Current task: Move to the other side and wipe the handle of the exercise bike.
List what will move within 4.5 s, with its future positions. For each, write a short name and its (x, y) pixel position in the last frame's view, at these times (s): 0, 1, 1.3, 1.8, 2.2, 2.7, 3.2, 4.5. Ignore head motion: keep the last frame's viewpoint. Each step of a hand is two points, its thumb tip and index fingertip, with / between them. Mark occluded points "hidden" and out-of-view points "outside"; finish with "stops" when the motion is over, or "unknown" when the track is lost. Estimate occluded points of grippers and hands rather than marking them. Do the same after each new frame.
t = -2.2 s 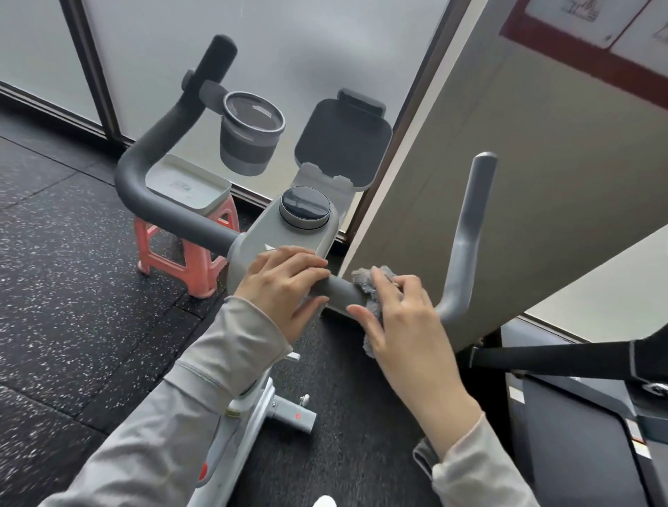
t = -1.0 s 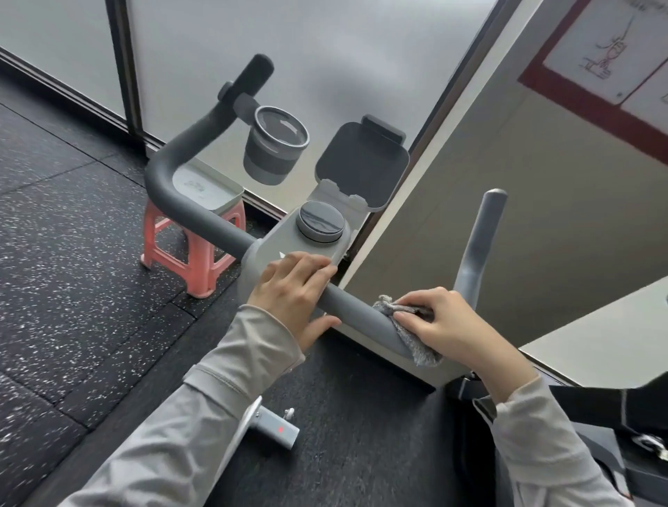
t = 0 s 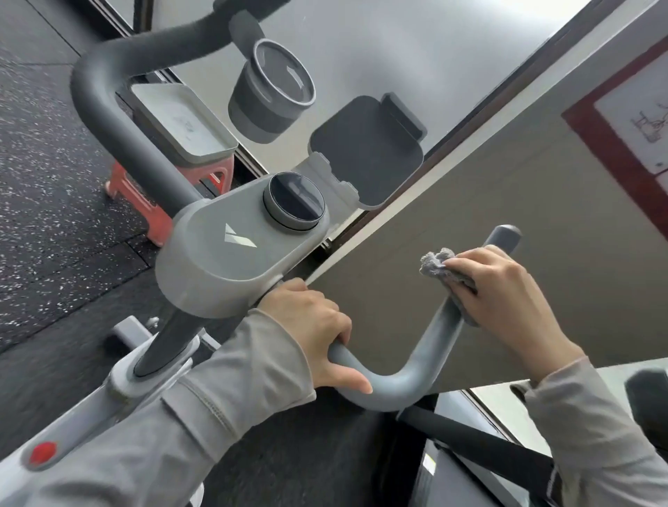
gray cleaning rag: (443, 270) (436, 278) (471, 234) (514, 240) (486, 280) (434, 362) (415, 330) (344, 418)
left hand: (377, 380)/(347, 331) (380, 384)/(348, 333) (378, 394)/(342, 341) (380, 387)/(337, 357) (376, 387)/(343, 358) (382, 390)/(342, 360) (358, 406)/(345, 341) (298, 386)/(311, 329)
right hand: (446, 278)/(449, 272) (445, 269)/(454, 279) (469, 217)/(468, 216) (527, 233)/(513, 231) (503, 267)/(492, 259) (451, 349)/(437, 341) (411, 331)/(409, 317) (371, 418)/(385, 419)

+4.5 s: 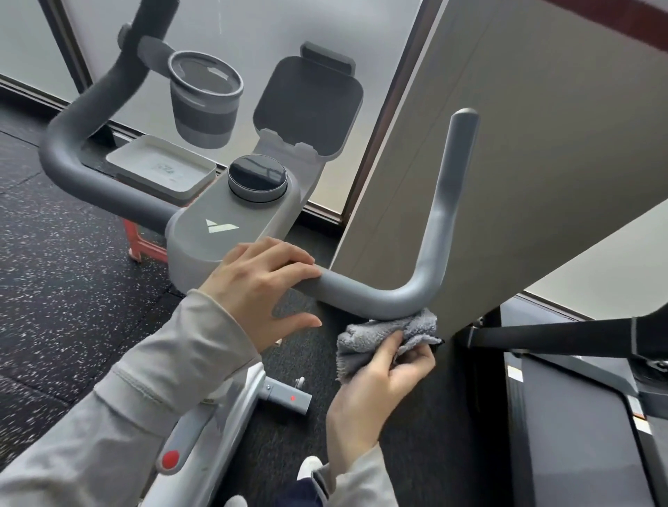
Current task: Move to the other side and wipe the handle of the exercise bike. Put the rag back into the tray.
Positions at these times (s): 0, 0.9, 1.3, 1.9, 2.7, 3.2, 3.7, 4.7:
gray cleaning rag: (376, 339) (359, 368) (345, 394) (363, 441) outside hidden hidden hidden
left hand: (316, 322)/(312, 275) (289, 329)/(287, 292) (250, 417)/(242, 368) outside outside unknown
right hand: (399, 330)/(410, 325) (374, 353)/(379, 351) (346, 390)/(350, 378) (359, 431)/(356, 431) outside unknown

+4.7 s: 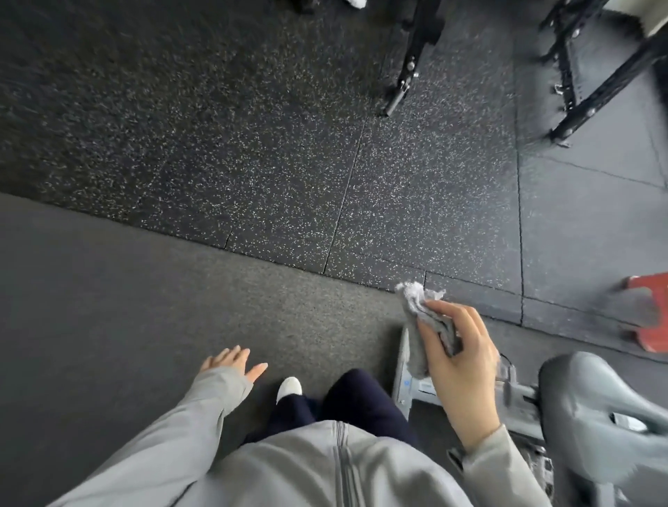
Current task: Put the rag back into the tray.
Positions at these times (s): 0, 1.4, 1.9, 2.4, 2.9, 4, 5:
gray cleaning rag: (426, 319) outside outside outside outside outside outside
left hand: (264, 361)/(246, 344) (499, 144)/(489, 142) (594, 153)/(580, 152) (665, 165)/(650, 164) outside outside outside
right hand: (422, 323)/(425, 308) outside outside outside outside outside outside

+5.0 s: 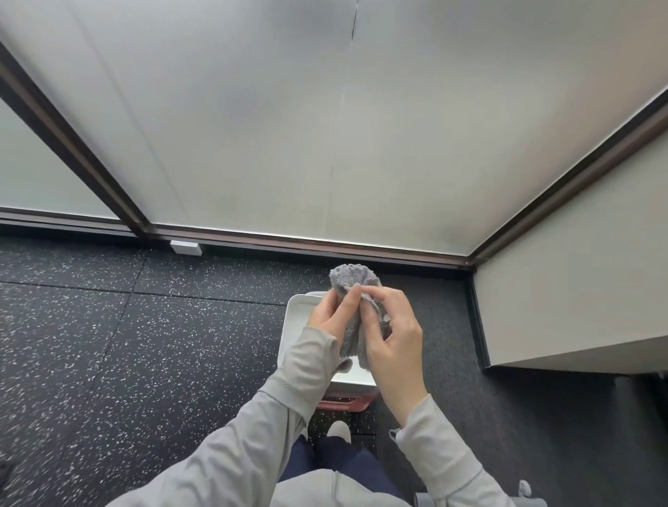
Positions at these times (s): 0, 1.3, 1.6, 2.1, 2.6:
gray cleaning rag: (355, 303) (370, 329) (370, 332) (351, 344) (339, 338)
left hand: (362, 283)/(370, 298) (353, 306)/(356, 315) (355, 304)/(356, 305) (336, 327)/(336, 331) (327, 327)/(328, 333)
right hand: (363, 301)/(358, 293) (399, 308)/(394, 322) (399, 308)/(394, 330) (365, 332)/(365, 331) (354, 331)/(355, 329)

